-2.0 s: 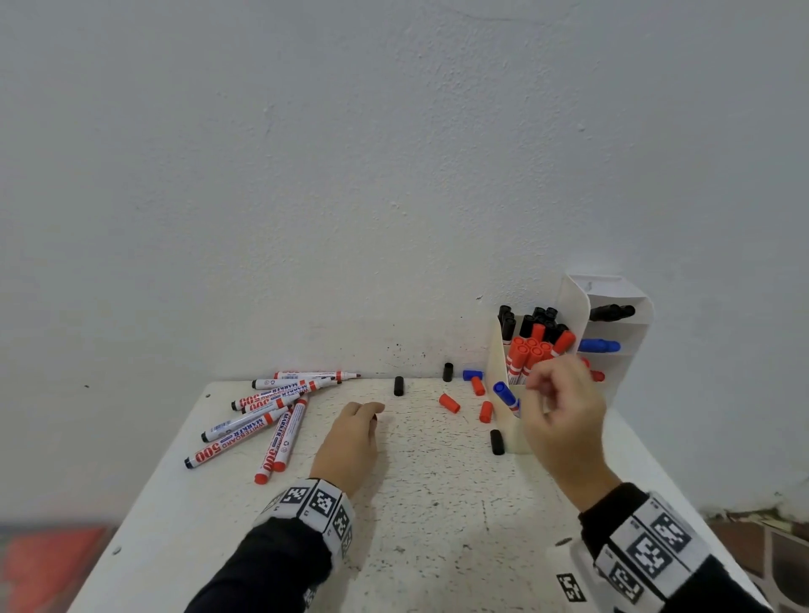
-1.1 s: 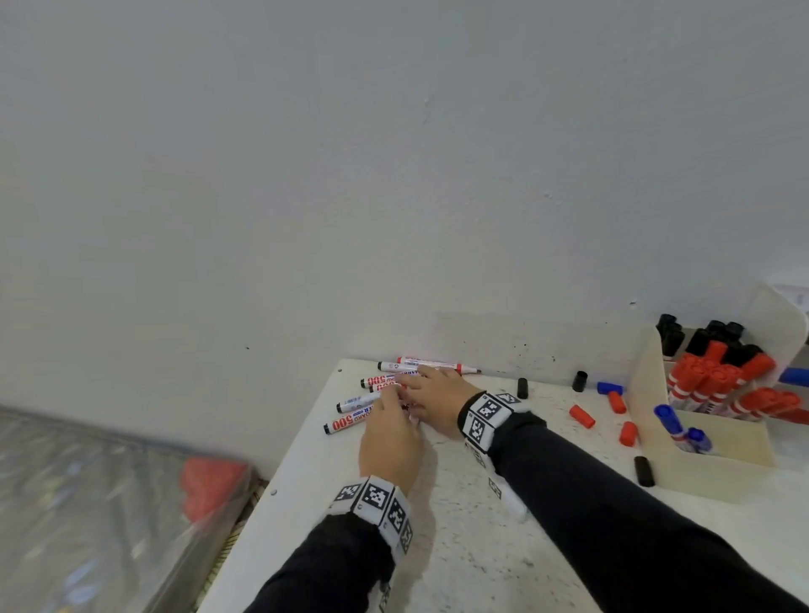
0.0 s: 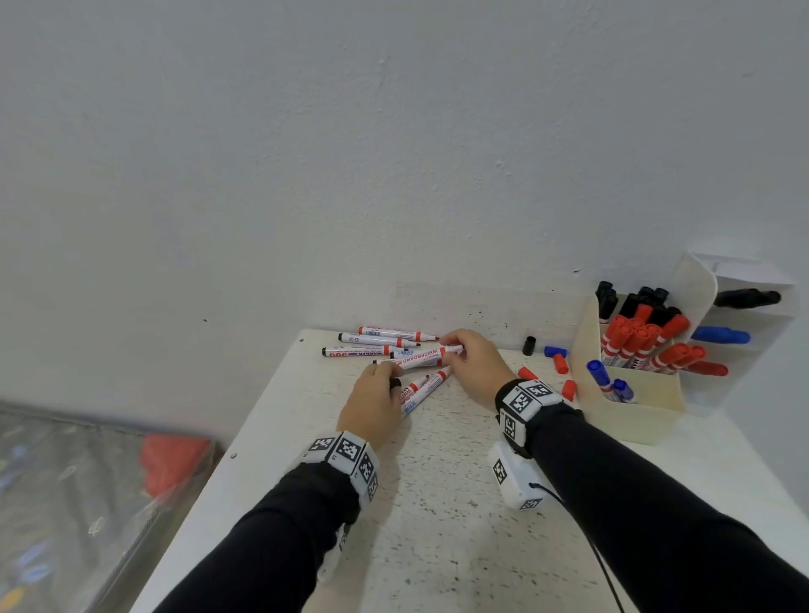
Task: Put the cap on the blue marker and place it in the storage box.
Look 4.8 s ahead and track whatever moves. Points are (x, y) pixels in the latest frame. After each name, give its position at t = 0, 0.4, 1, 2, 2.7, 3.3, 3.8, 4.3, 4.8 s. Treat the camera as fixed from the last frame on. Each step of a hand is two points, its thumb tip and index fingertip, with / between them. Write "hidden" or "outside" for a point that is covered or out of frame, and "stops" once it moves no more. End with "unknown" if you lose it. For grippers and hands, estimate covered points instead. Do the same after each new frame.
black whiteboard marker: (423, 358) (430, 351) hidden (493, 356) (473, 372) (446, 380) (457, 379) stops
black marker cap: (394, 383) (395, 382) (396, 378) (400, 386) (400, 388) (408, 376) (418, 372) (417, 379) (414, 386)
left hand: (396, 378)/(400, 365) (397, 380)/(400, 364) (400, 376)/(403, 359) (406, 381)/(405, 364) (407, 385)/(406, 369) (417, 377)/(413, 371) (420, 371)/(417, 367) (424, 379)/(424, 366) (418, 385)/(423, 352)
right hand: (446, 351)/(438, 341) (447, 331)/(447, 327) (471, 335)/(464, 327) (476, 383)/(465, 369) (484, 375)/(472, 355) (458, 375)/(450, 369) (466, 373)/(458, 371) stops

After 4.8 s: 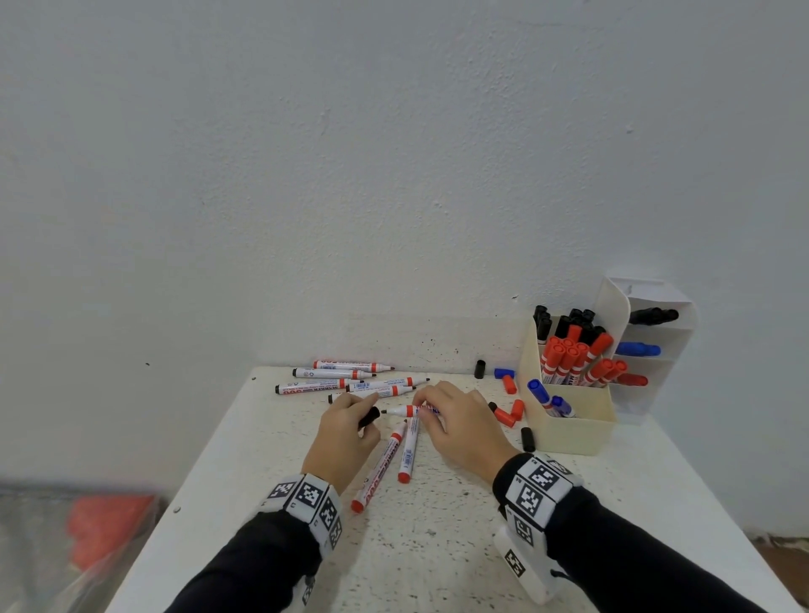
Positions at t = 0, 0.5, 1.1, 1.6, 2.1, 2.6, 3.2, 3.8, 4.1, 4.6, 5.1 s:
black whiteboard marker: (412, 411) (410, 421) (411, 425) (406, 424) (409, 411) (435, 455) (465, 394) (567, 298) (555, 315) (553, 328) hidden
red whiteboard marker: (378, 470) (378, 470) (378, 470) (378, 470) (378, 470) (386, 456) (395, 441) (397, 386) (412, 393) stops
black marker cap: (369, 417) (378, 425) (384, 424) (390, 416) (396, 408) (410, 386) (462, 339) (584, 263) (564, 287) (555, 311) hidden
left hand: (372, 416)/(377, 382) (378, 421)/(389, 385) (394, 420)/(393, 397) (358, 487)/(370, 447) (392, 386)/(396, 404) (401, 379)/(414, 392) (401, 438)/(388, 441) (396, 390)/(396, 394) (411, 394)/(409, 392) (407, 393)/(405, 393) (404, 392)/(402, 392)
right hand: (418, 403)/(408, 397) (415, 411)/(407, 408) (405, 416)/(410, 415) (404, 422)/(419, 435) (400, 407)/(401, 415) (415, 392)/(407, 376) (454, 349)/(452, 324) (574, 264)/(585, 252) (560, 281)/(564, 278) (567, 297)/(559, 297) (557, 311)/(550, 316)

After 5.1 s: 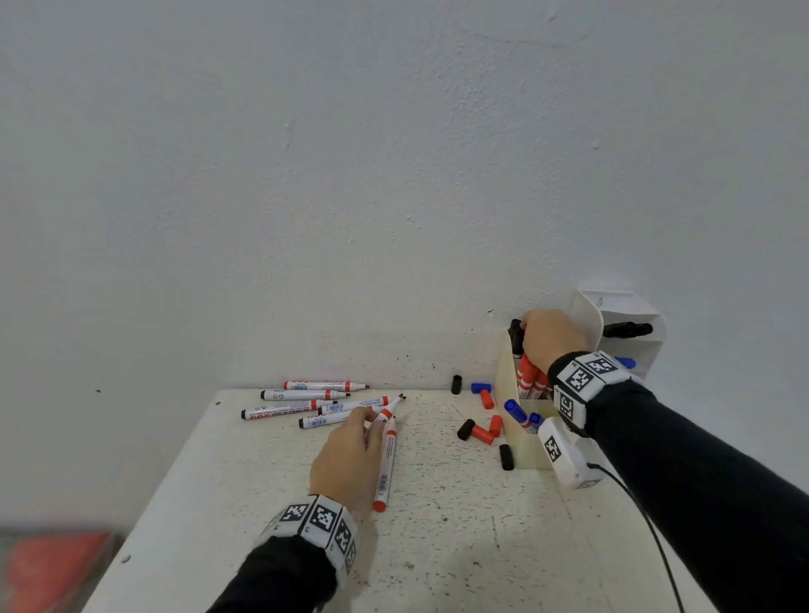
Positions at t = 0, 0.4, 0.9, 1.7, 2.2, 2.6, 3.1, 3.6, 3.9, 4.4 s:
red whiteboard marker: (383, 416) (383, 416) (384, 421) (391, 427) (417, 434) (418, 421) (500, 336) (593, 323) (575, 356) (566, 361)
red whiteboard marker: (386, 468) (386, 468) (386, 468) (386, 468) (386, 468) (386, 468) (399, 455) (401, 427) (410, 430) (416, 430)
red marker cap: (482, 435) (482, 435) (464, 421) (432, 396) (434, 423) (469, 375) (522, 303) (622, 294) (586, 329) hidden
left hand: (380, 414)/(377, 413) (380, 414)/(377, 413) (382, 417)/(380, 420) (393, 425)/(392, 412) (413, 431)/(413, 438) (418, 412)/(423, 445) (405, 451)/(382, 443) (386, 433)/(384, 441) (388, 433)/(387, 439) (392, 433)/(393, 441)
right hand: (532, 325)/(526, 330) (478, 323)/(459, 298) (472, 446)/(466, 415) (429, 391)/(431, 378) (436, 393)/(441, 428) (420, 381)/(432, 412) (510, 303)/(503, 295) (615, 297)/(606, 283) (585, 328)/(576, 318) (560, 330)/(556, 333)

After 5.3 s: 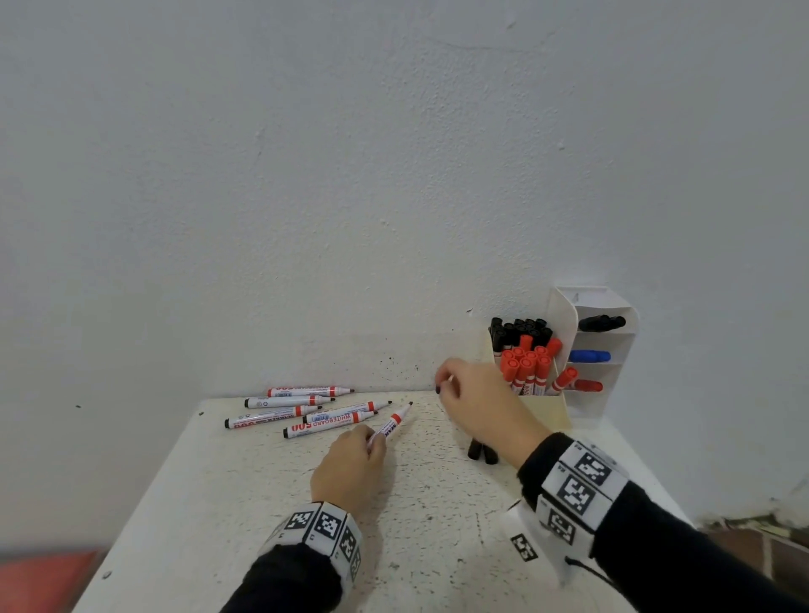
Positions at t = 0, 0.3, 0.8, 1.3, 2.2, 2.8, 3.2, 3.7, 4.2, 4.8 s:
red whiteboard marker: (391, 425) (393, 425) (387, 422) (383, 423) (381, 419) (382, 423) (385, 428) (383, 427) (401, 426) (408, 426)
red marker cap: hidden hidden hidden (443, 407) (424, 393) (425, 401) (425, 407) (417, 412) hidden hidden
left hand: (379, 427)/(377, 436) (379, 422)/(381, 428) (376, 423)/(379, 431) (377, 425)/(378, 432) (374, 421)/(378, 428) (375, 421)/(381, 421) (375, 421)/(384, 423) (387, 423)/(387, 439) (402, 428)/(404, 435) (410, 427)/(403, 468)
right hand: (446, 376)/(435, 381) (464, 454)/(458, 428) (457, 440)/(457, 412) (455, 425)/(448, 399) (431, 393)/(411, 381) (430, 396)/(413, 392) (430, 396)/(415, 404) (414, 400)/(407, 406) (430, 390)/(431, 420) (417, 386)/(426, 417)

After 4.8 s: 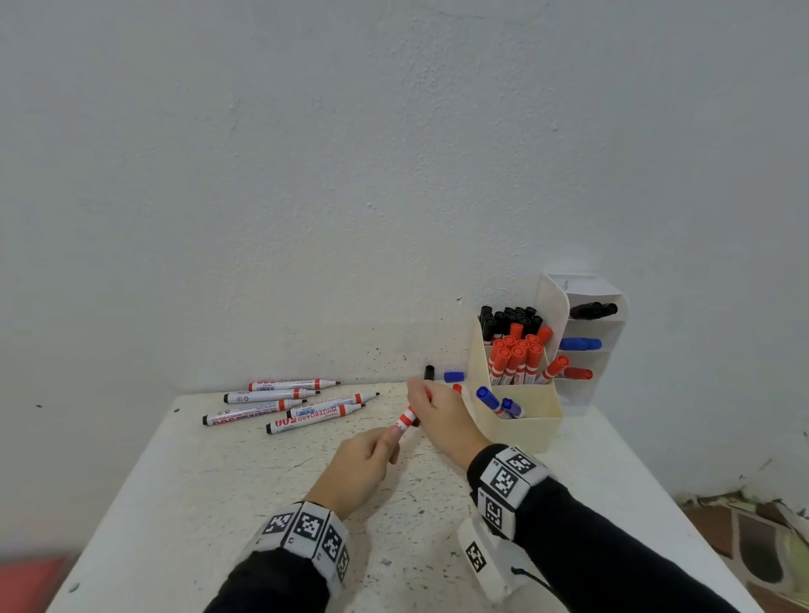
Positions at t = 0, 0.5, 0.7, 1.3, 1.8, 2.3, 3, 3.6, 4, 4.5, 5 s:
red whiteboard marker: (404, 422) (420, 388) (480, 331) (528, 321) (499, 354) hidden hidden hidden hidden hidden hidden
black whiteboard marker: (313, 418) (313, 418) (332, 412) (340, 419) (357, 414) (373, 402) (378, 403) (379, 405) (381, 408) (405, 400) (405, 358)
black marker cap: (450, 419) (450, 419) (450, 419) (450, 419) (450, 419) (450, 419) (422, 398) (399, 382) (394, 381) (404, 377) (437, 301)
red marker cap: hidden (447, 339) (507, 289) (544, 297) hidden hidden hidden hidden hidden hidden hidden
left hand: (400, 420)/(394, 462) (401, 421)/(396, 423) (350, 419)/(339, 399) (329, 418)/(333, 399) (347, 413)/(349, 398) (359, 400)/(365, 389) (367, 400)/(370, 392) (368, 399)/(371, 392) (372, 400)/(381, 392) (405, 395)/(400, 426) (386, 386)/(388, 388)
right hand: (407, 378)/(417, 410) (423, 338)/(436, 328) (490, 289)/(491, 274) (530, 295)/(537, 282) (497, 307)/(488, 309) (430, 438)/(432, 406) (450, 431)/(457, 400) (413, 391)/(406, 381) (395, 388)/(398, 388) (413, 360)/(425, 388) (419, 315)/(419, 320)

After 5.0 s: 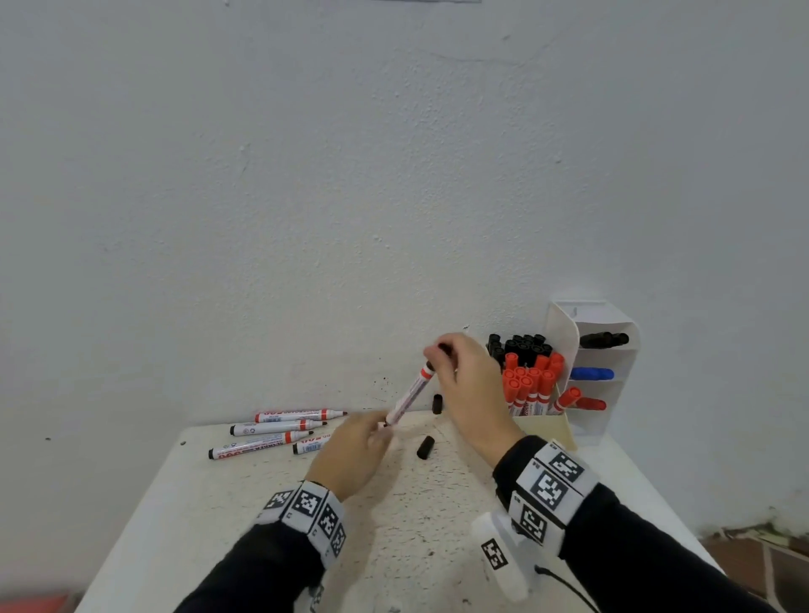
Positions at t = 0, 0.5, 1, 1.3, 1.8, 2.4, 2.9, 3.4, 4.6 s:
black whiteboard marker: (412, 393) (513, 318) (498, 310) (500, 331) hidden hidden hidden hidden hidden
black whiteboard marker: (313, 444) (352, 428) (355, 438) (361, 417) (366, 418) (367, 415) (363, 412) (372, 417) (383, 463)
black marker cap: (425, 446) (425, 446) (425, 446) (425, 446) (425, 446) (425, 446) (423, 433) (420, 419) (412, 430)
black marker cap: (441, 354) (532, 281) (520, 273) (503, 300) hidden hidden hidden hidden hidden
left hand: (392, 419)/(396, 420) (338, 449)/(342, 418) (348, 452)/(343, 443) (352, 434)/(352, 420) (354, 434)/(357, 425) (359, 421)/(358, 417) (348, 415)/(353, 404) (359, 421)/(362, 417) (383, 447)/(370, 463)
right hand: (425, 348)/(426, 353) (526, 281)/(518, 283) (518, 272)/(507, 273) (499, 296)/(499, 298) (496, 341)/(489, 343) (481, 346)/(482, 333) (404, 448)/(401, 442) (402, 422)/(410, 408) (412, 400)/(413, 435)

